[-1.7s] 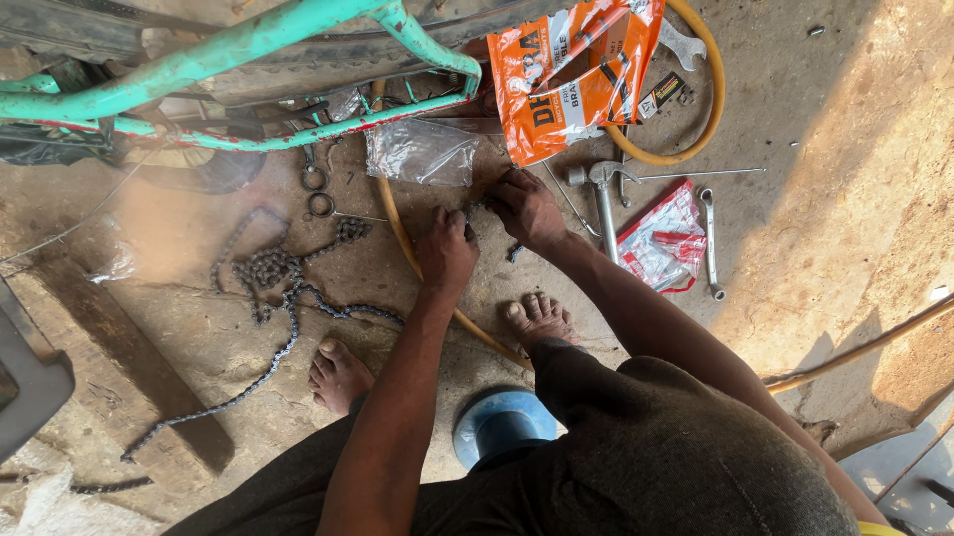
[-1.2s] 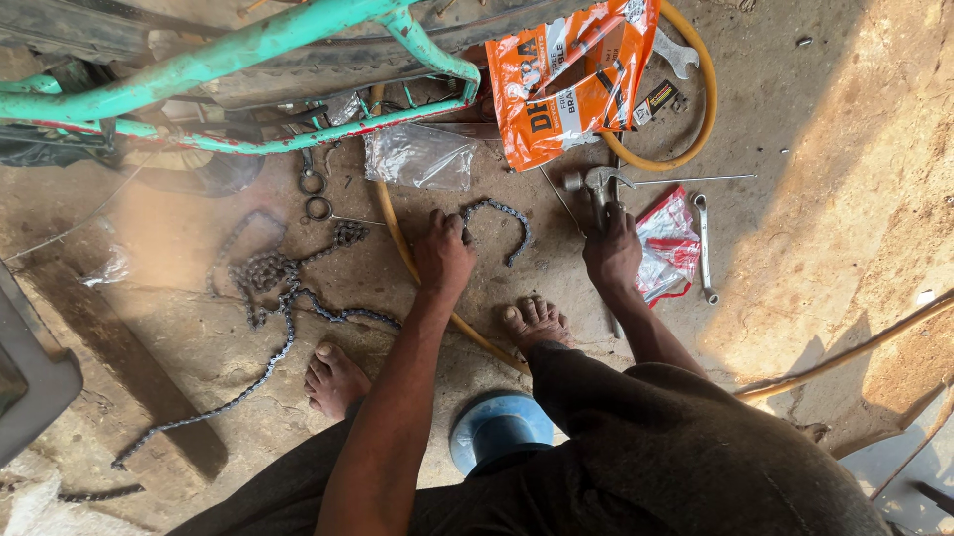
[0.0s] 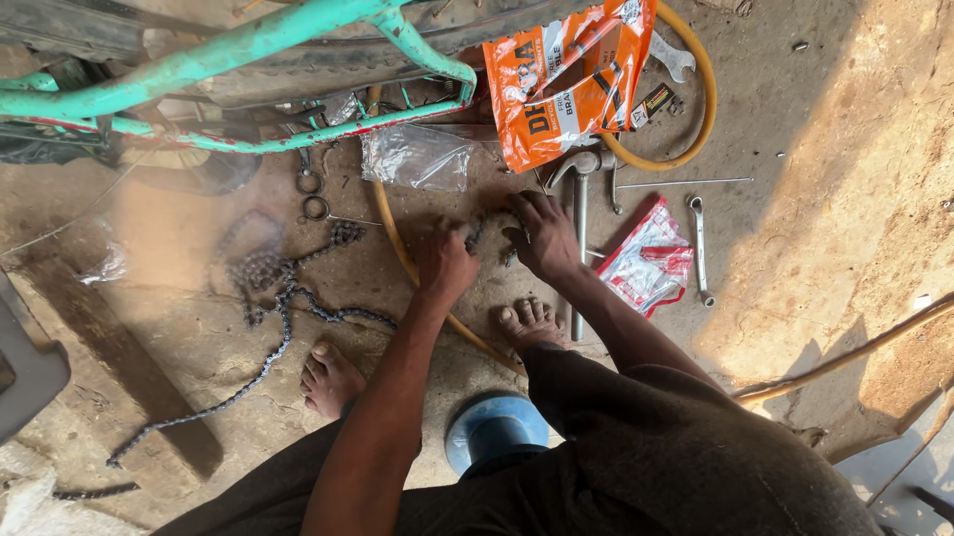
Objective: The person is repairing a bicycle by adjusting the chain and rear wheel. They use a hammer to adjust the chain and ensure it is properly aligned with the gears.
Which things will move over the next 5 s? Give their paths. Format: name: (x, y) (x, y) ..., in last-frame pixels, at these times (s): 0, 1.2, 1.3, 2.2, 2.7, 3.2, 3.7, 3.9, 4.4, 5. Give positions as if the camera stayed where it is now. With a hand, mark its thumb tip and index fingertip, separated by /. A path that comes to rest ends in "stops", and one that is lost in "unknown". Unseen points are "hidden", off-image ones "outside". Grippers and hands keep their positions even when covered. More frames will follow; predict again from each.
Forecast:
long bicycle chain: (286, 316) (237, 281) (232, 287) (216, 248) (185, 234) (198, 250) (182, 250) (157, 276) (121, 331) (131, 343)
short piece of bicycle chain: (504, 223) hidden hidden hidden hidden hidden (526, 194) stops
left hand: (473, 252)/(468, 224) (457, 312)/(448, 300) (447, 297)/(446, 292) (423, 274)/(409, 258) (387, 299)/(386, 295) (412, 268)/(398, 256) (403, 280)/(407, 270) (422, 280)/(427, 253) (430, 289)/(432, 260) (424, 290)/(427, 267)
right hand: (510, 228)/(514, 199) (484, 298)/(481, 283) (480, 287)/(479, 272) (442, 249)/(437, 233) (389, 139)/(373, 115) (438, 254)/(427, 238) (462, 267)/(462, 252) (469, 273)/(464, 248) (469, 296)/(459, 265) (446, 304)/(453, 283)

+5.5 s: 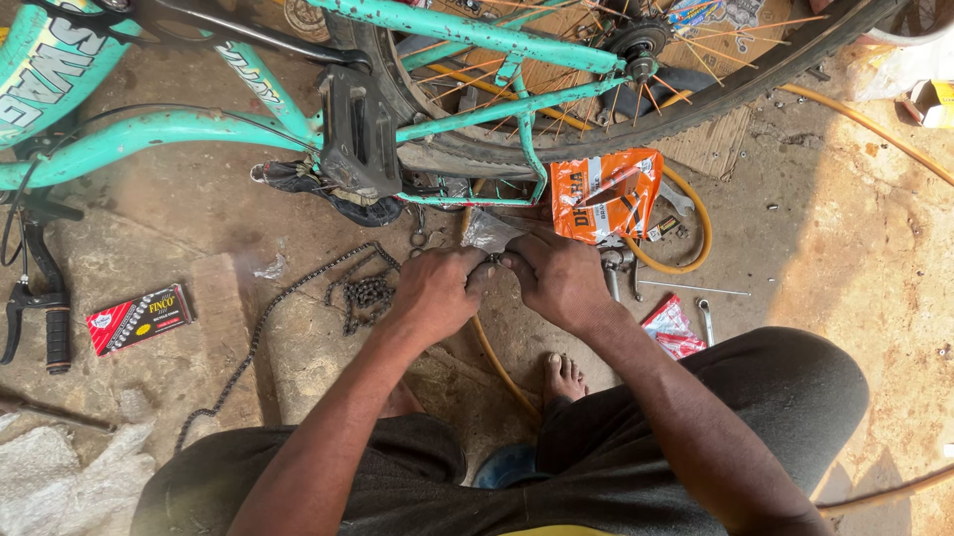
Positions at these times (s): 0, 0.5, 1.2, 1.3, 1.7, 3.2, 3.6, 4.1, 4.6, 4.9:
long bicycle chain: (328, 265) (309, 278) (318, 381) (325, 358) (302, 288) (403, 270) (402, 273) (412, 281) (398, 258) (310, 220)
left hand: (490, 278)/(485, 264) (486, 251)/(487, 231) (502, 196)/(503, 186) (457, 157)/(455, 151) (486, 108)/(482, 77) (256, 279)/(247, 251) (196, 439)/(205, 452) (177, 411)/(189, 424) outside/(10, 394) outside
right hand: (508, 262)/(518, 252) (505, 250)/(499, 237) (608, 141)/(600, 142) (584, 148)/(576, 149) (572, 128)/(562, 125) (579, 115)/(587, 119) (587, 142)/(586, 127) (590, 137)/(591, 133) (724, 124)/(726, 113) (748, 160)/(748, 148)

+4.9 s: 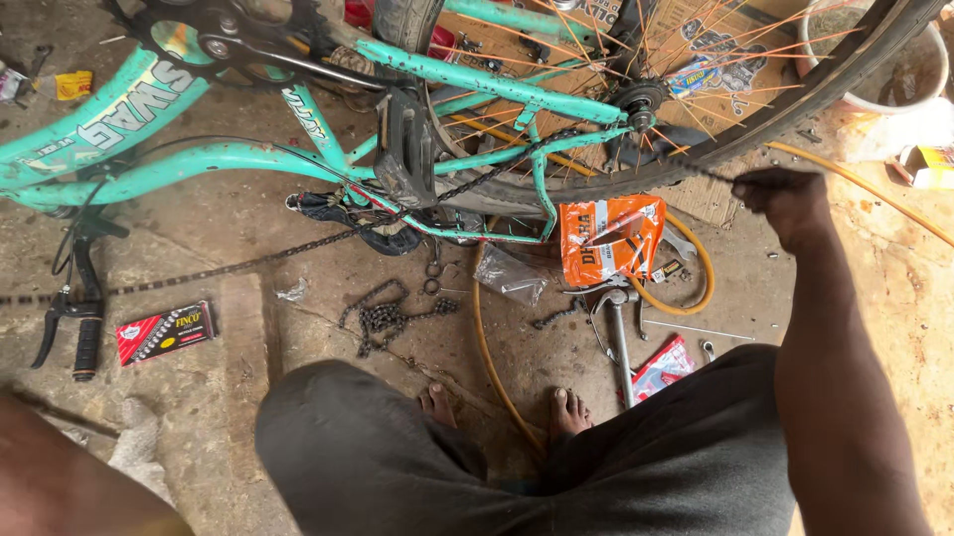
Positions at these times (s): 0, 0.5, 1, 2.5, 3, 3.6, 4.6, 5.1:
long bicycle chain: (343, 235) (324, 193) (322, 154) (411, 166) (420, 156) (425, 143) (408, 154) (409, 151)
left hand: outside/(12, 355) (97, 176)/(107, 194) (214, 135)/(220, 154) unknown
right hand: (739, 192)/(738, 182) (701, 268)/(699, 261) (671, 238)/(674, 230) (852, 189)/(850, 188) (798, 183)/(800, 198) (517, 309)/(526, 268) (512, 288)/(505, 265) (515, 292)/(511, 271)

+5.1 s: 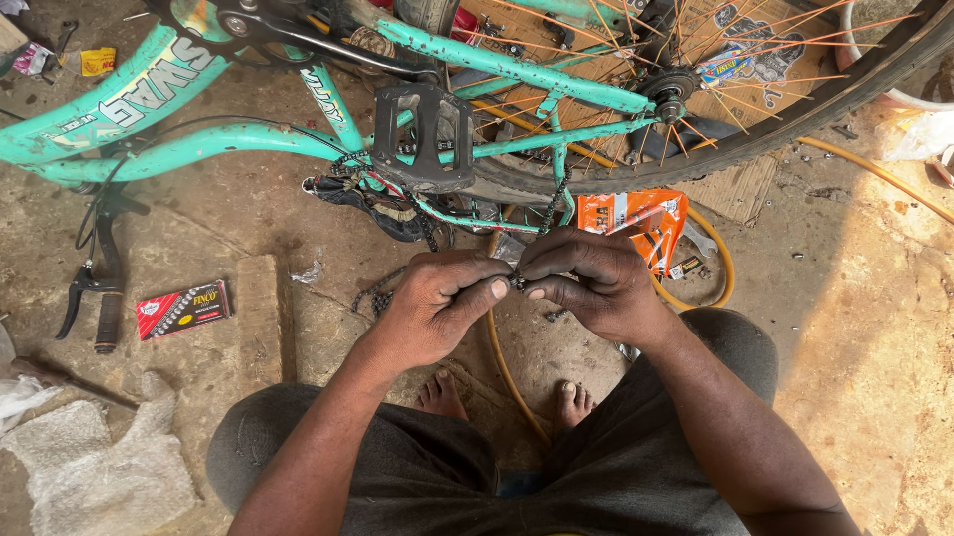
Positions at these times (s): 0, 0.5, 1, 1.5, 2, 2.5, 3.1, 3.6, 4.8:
long bicycle chain: (432, 149) (432, 148) (432, 143) (429, 149) (427, 146) (431, 157) (425, 151) (426, 150) (491, 142)
left hand: (505, 289)/(511, 273) (508, 288)/(516, 274) (516, 300)/(514, 295) (516, 301)/(519, 292) (516, 296)/(517, 282) (505, 289)/(511, 260) (507, 277)/(494, 257) (504, 274)/(489, 261) (562, 293)/(561, 292)
right hand: (533, 297)/(531, 276) (534, 293)/(532, 280) (533, 307)/(527, 295) (536, 309)/(531, 290) (545, 293)/(522, 270) (538, 283)/(535, 258) (537, 288)/(527, 264) (526, 285)/(525, 267) (636, 290)/(629, 280)

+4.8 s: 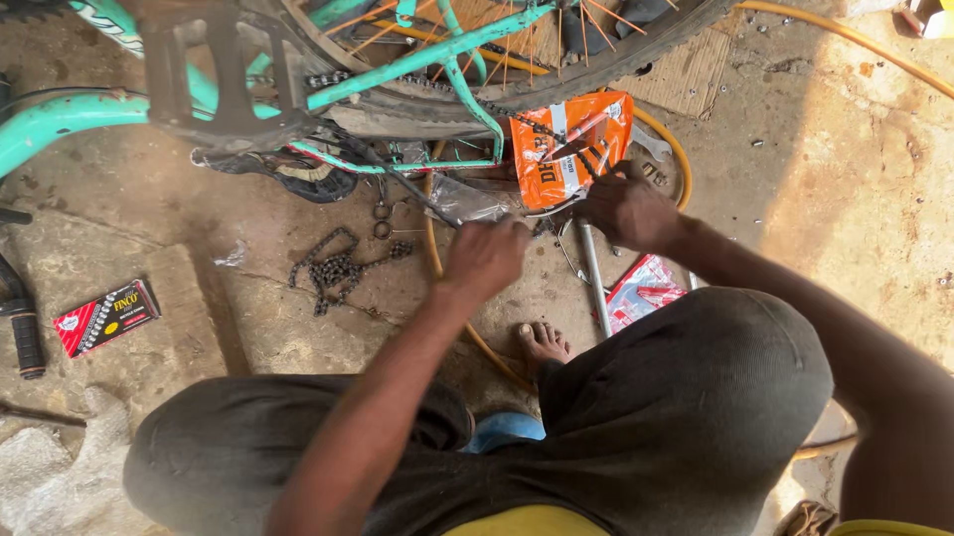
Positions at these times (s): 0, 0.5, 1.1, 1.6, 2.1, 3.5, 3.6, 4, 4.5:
long bicycle chain: (395, 80) (452, 205) (433, 219) (432, 234) (436, 229) (431, 232) (430, 236) (423, 229) (424, 232)
steel claw hammer: (593, 271) (593, 271) (593, 271) (590, 253) (593, 280) (574, 269) (579, 265) (612, 258) (629, 260)
left hand: (510, 240)/(510, 238) (519, 278)/(517, 275) (510, 259)/(505, 264) (512, 259)/(504, 260) (513, 256)/(503, 257) stops
right hand: (589, 222)/(579, 213) (574, 265)/(562, 256) (559, 256)/(548, 248) (586, 245)/(597, 234) (589, 280)/(592, 275) (573, 279)/(575, 257) (574, 274)/(579, 251) (610, 259)/(609, 262) (564, 241)/(557, 234)

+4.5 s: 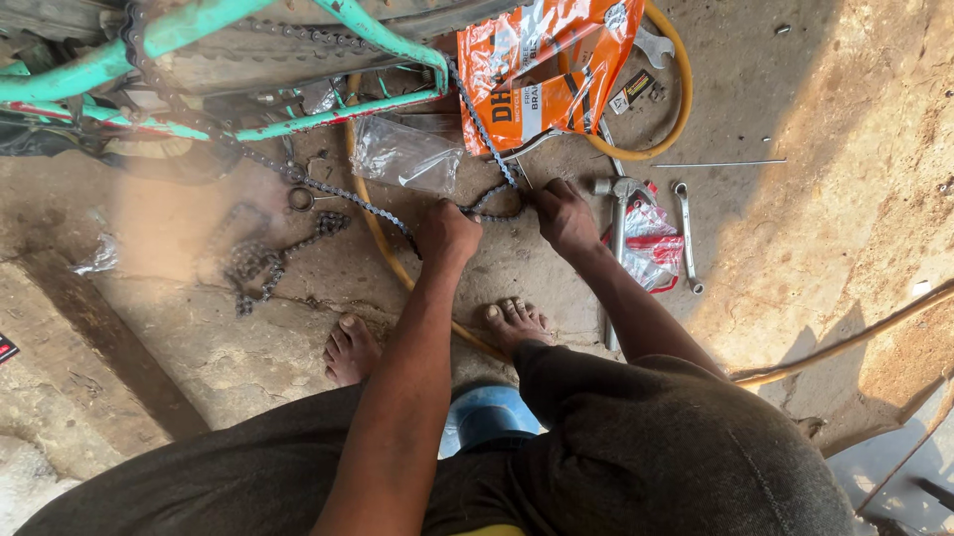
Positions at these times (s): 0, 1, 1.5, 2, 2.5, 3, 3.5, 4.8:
steel claw hammer: (617, 238) (617, 238) (614, 240) (544, 246) (572, 242) (565, 237) (579, 246) (623, 376)
right hand: (537, 203)/(528, 194) (529, 226)/(530, 201) (598, 256)/(606, 252) (539, 260)/(545, 230) (566, 256)/(574, 231) (559, 250)/(564, 227) (578, 249)/(584, 232) outside

